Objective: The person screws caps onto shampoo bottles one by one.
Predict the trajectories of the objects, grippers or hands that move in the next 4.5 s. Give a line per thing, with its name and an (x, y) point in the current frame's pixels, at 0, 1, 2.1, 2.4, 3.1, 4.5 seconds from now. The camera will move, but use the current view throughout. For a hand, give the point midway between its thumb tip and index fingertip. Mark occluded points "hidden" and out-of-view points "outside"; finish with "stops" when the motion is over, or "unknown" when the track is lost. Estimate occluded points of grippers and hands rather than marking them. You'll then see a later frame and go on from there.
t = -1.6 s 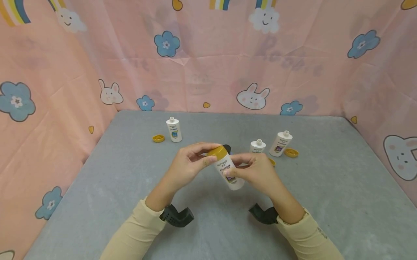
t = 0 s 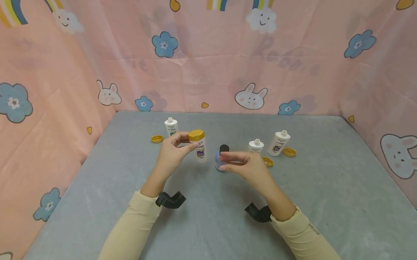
white shampoo bottle with purple label and yellow cap: (199, 147) (190, 149) stops
white shampoo bottle with teal label: (171, 128) (171, 128) (171, 128) (171, 128) (171, 128) (173, 147)
left hand: (203, 140) (197, 136) (156, 133) (158, 135) (164, 136) (160, 136)
right hand: (226, 161) (218, 165) (174, 136) (178, 131) (178, 128) (180, 145)

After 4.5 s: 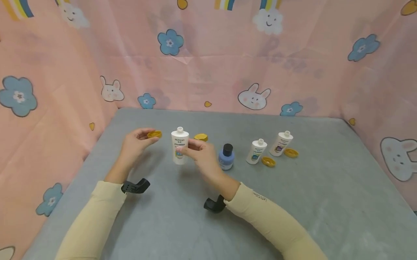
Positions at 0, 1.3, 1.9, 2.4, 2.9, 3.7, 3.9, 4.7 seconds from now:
white shampoo bottle with teal label: (180, 146) (242, 158) (242, 161) (239, 165) (238, 168) (239, 173) (239, 174) (239, 170)
yellow oval bottle cap: (154, 134) (219, 145) (220, 145) (222, 150) (225, 155) (226, 159) stops
left hand: (164, 134) (225, 146) (225, 145) (229, 149) (230, 154) (231, 160) stops
right hand: (185, 143) (246, 156) (246, 158) (242, 163) (240, 165) stops

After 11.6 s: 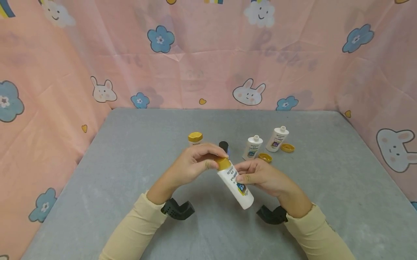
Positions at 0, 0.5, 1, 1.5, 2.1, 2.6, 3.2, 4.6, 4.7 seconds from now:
white shampoo bottle with teal label: (236, 186) (235, 166) (235, 168) (235, 170) (235, 170) (235, 170) (235, 170) (231, 166) (231, 166)
yellow oval bottle cap: (223, 163) (222, 149) (221, 150) (221, 151) (222, 152) (223, 151) (223, 151) (225, 148) (225, 148)
left hand: (228, 160) (228, 149) (228, 150) (228, 151) (230, 151) stops
right hand: (235, 175) (236, 161) (236, 162) (235, 163) (236, 164) (237, 164) (237, 164) (235, 161) (235, 161)

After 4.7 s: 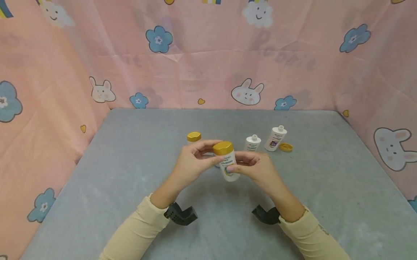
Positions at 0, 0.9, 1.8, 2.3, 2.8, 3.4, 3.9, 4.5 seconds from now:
white shampoo bottle with teal label: (229, 165) (182, 140) (170, 133) (174, 136) stops
yellow oval bottle cap: (223, 147) (175, 124) (166, 121) (171, 124) stops
left hand: (229, 151) (182, 127) (173, 123) (178, 126) (178, 125) (190, 120) (231, 132) (253, 139)
right hand: (233, 160) (231, 162) (230, 164) (230, 165) (230, 165) (246, 153) (264, 146) (272, 143)

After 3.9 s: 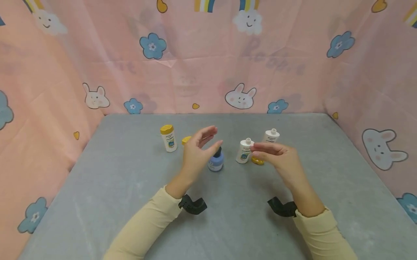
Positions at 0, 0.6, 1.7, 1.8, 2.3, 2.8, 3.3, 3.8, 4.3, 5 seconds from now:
white shampoo bottle with teal label: (244, 151) (244, 151) (246, 149) (246, 149) (246, 148) (248, 150) (249, 152) (248, 156) (231, 157) (210, 158)
yellow oval bottle cap: (258, 160) (258, 160) (258, 160) (258, 160) (258, 159) (258, 159) (258, 160) (261, 152) (249, 147) (234, 151)
left hand: (225, 135) (247, 142) (253, 149) (253, 150) (251, 149) (252, 151) (254, 154) (254, 155) (235, 156) (215, 159)
right hand: (257, 149) (265, 145) (264, 153) (264, 153) (263, 156) (263, 156) (261, 159) (262, 151) (251, 146) (237, 151)

